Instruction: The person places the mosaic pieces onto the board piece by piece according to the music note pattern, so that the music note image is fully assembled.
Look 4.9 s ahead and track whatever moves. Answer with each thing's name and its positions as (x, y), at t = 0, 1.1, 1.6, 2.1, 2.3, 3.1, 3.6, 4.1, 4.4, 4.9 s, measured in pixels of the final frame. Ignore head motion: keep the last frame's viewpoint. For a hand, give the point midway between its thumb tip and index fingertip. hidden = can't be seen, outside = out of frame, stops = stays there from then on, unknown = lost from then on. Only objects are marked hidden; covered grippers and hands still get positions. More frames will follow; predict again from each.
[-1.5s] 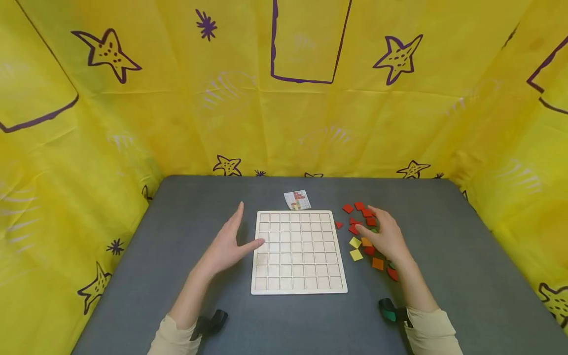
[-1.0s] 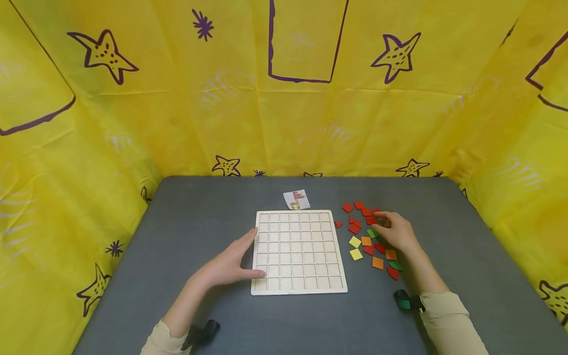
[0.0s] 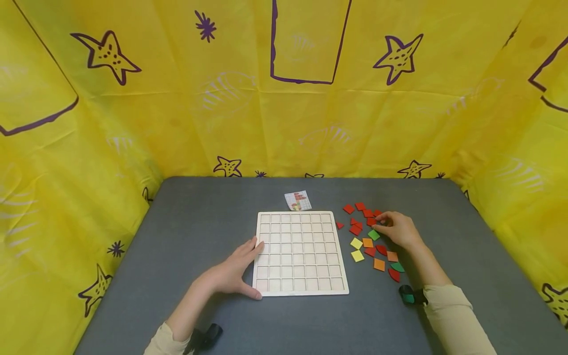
red square tile: (371, 222) (303, 218) (296, 217) stops
red triangle tile: (340, 226) (340, 226) (340, 226) (340, 226) (340, 226) (340, 226) (340, 225) (334, 218) (319, 216) (305, 217)
right hand: (374, 225) (304, 221) (296, 220) (297, 217) (309, 211) (339, 228) (339, 227) (333, 222) (317, 220) (303, 222)

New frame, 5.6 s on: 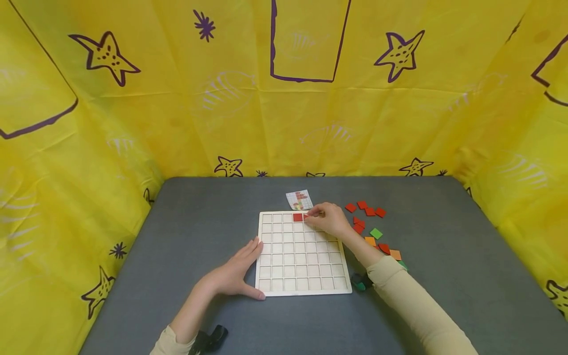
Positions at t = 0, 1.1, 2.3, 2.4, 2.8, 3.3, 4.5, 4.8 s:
red square tile: (369, 211) hidden (365, 211) (360, 210) (331, 216) (302, 224) stops
right hand: (305, 219) (361, 216) (366, 215) (362, 215) (333, 220) (303, 227) (323, 217) (345, 212)

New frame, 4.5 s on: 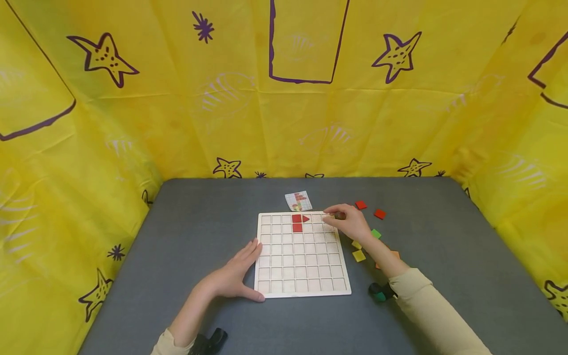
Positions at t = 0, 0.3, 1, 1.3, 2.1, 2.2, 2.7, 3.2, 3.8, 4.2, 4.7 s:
red square tile: (349, 209) (349, 209) (350, 209) (350, 209) (313, 224) (311, 225) stops
right hand: (322, 218) (344, 213) (352, 212) (352, 212) (314, 227) (311, 228) (309, 229) (313, 226) (351, 222) stops

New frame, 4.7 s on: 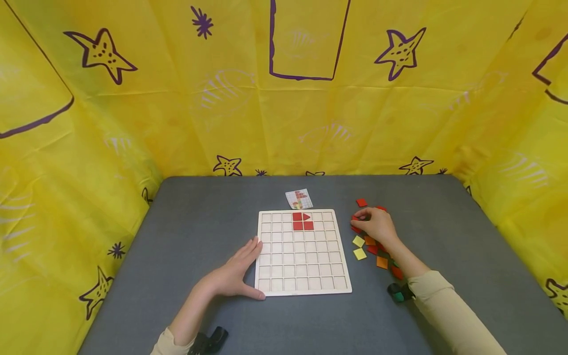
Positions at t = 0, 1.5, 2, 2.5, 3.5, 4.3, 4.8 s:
red triangle tile: (354, 218) (317, 225) stops
red square tile: (357, 230) hidden hidden (357, 227) (354, 226) (310, 233) (299, 234)
right hand: (353, 221) (313, 228) (336, 220) (358, 229) (356, 230) (310, 237) (300, 238)

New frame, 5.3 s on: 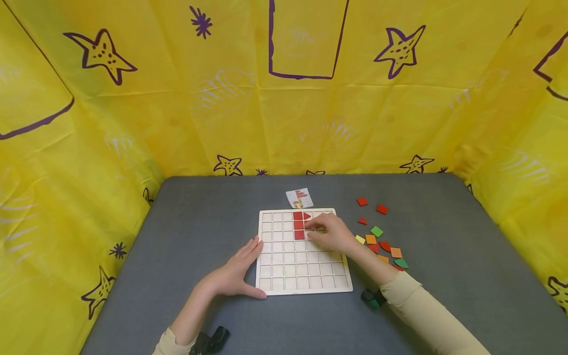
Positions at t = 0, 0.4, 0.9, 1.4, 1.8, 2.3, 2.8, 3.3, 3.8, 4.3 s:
red square tile: (382, 209) (382, 209) (381, 209) (381, 209) (375, 208) (341, 218) (315, 232) (310, 234) stops
right hand: (305, 233) (343, 218) (378, 210) (384, 211) (376, 211) (341, 222) (313, 235) (309, 236) (323, 223) (360, 205)

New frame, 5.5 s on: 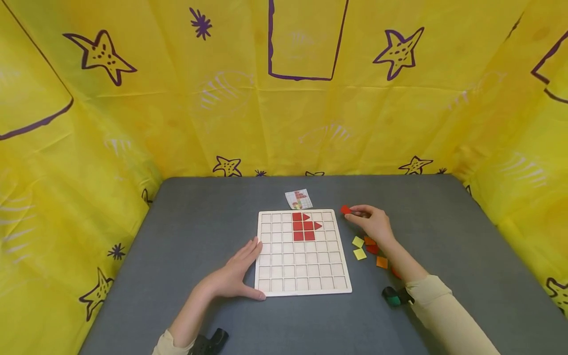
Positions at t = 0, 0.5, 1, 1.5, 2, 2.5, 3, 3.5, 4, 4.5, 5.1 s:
red square tile: (345, 210) (325, 234) (320, 235) stops
red triangle tile: (361, 222) (361, 222) (361, 222) (361, 222) (361, 222) (361, 222) (356, 222) (334, 234) (329, 235) stops
right hand: (346, 215) (326, 237) (322, 237) (329, 231) (359, 222) (361, 223) (355, 224) (332, 235) (327, 237) stops

